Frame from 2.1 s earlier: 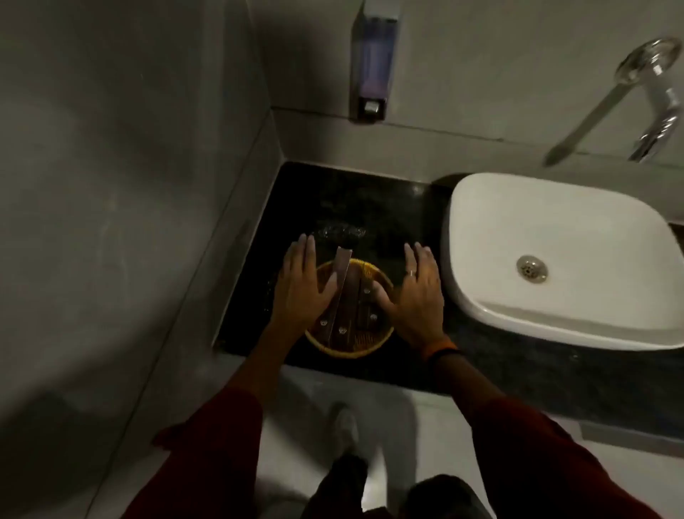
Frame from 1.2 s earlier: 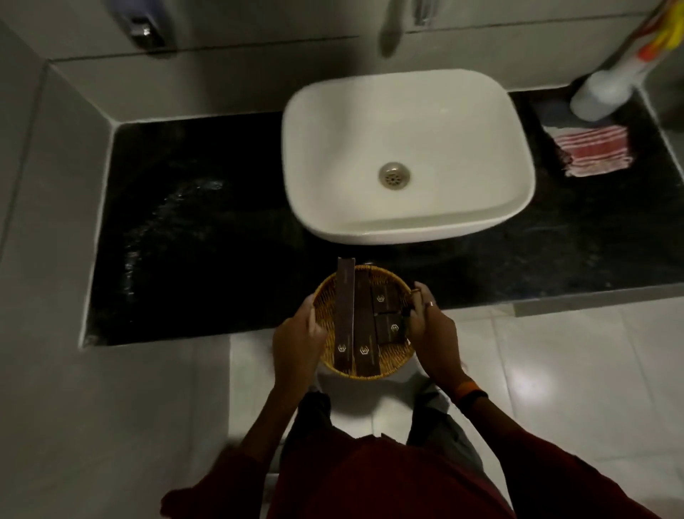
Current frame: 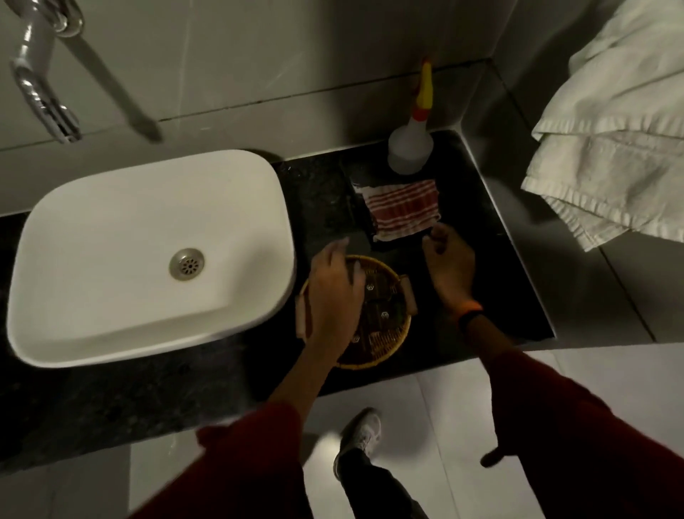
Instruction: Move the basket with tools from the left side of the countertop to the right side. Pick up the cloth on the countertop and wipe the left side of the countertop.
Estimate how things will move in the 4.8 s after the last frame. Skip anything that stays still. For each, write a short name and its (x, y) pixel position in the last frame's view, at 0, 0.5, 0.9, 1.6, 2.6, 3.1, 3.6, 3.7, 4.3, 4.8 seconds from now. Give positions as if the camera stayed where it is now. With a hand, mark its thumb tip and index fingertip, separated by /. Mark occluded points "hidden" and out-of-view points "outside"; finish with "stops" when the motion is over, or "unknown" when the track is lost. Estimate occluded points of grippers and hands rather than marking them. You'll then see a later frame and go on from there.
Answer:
red and white striped cloth: (402, 209) (405, 211) (333, 218) outside outside outside outside outside outside outside
left hand: (356, 263)/(344, 239) (388, 204)/(370, 198) (299, 210)/(297, 194) outside outside outside (22, 300)/(1, 268) (16, 303)/outside outside outside
right hand: (426, 238)/(431, 227) (432, 196)/(431, 200) (368, 207)/(378, 178) outside (4, 335)/(47, 296) outside outside/(44, 334) outside/(44, 333) outside/(42, 335) outside

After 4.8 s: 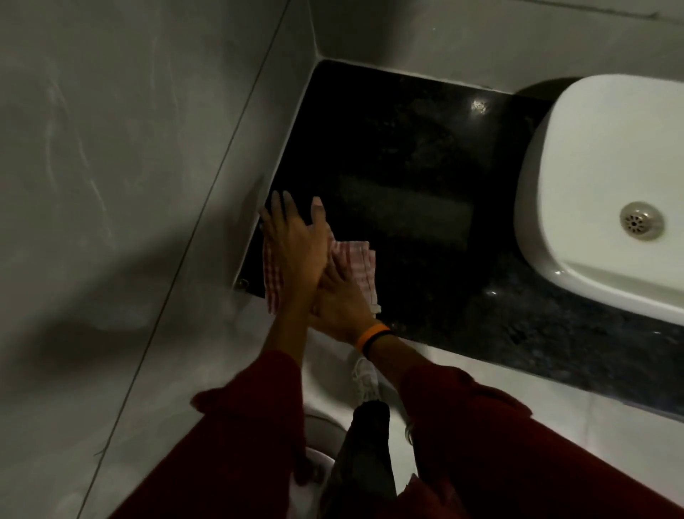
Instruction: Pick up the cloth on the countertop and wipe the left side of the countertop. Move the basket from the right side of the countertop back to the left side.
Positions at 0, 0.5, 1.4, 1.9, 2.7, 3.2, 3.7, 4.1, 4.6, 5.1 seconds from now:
round wicker basket with brown boxes: outside outside outside outside outside outside (622, 402) (412, 285) (398, 264) (398, 264)
red and white striped cloth: (324, 275) (393, 320) (414, 204) (414, 136) (421, 150) stops
left hand: (314, 200)/(281, 191) (342, 215)/(332, 191) (357, 226)/(350, 196) (356, 225)/(347, 195) outside outside (590, 387)/(606, 398) (361, 281)/(365, 268) (361, 156)/(351, 146) (408, 142)/(401, 144)
right hand: (291, 309)/(293, 266) (393, 339)/(373, 326) (382, 215)/(395, 181) (382, 173)/(408, 144) outside outside outside (484, 285)/(474, 279) (454, 170)/(461, 170) (452, 137)/(447, 161)

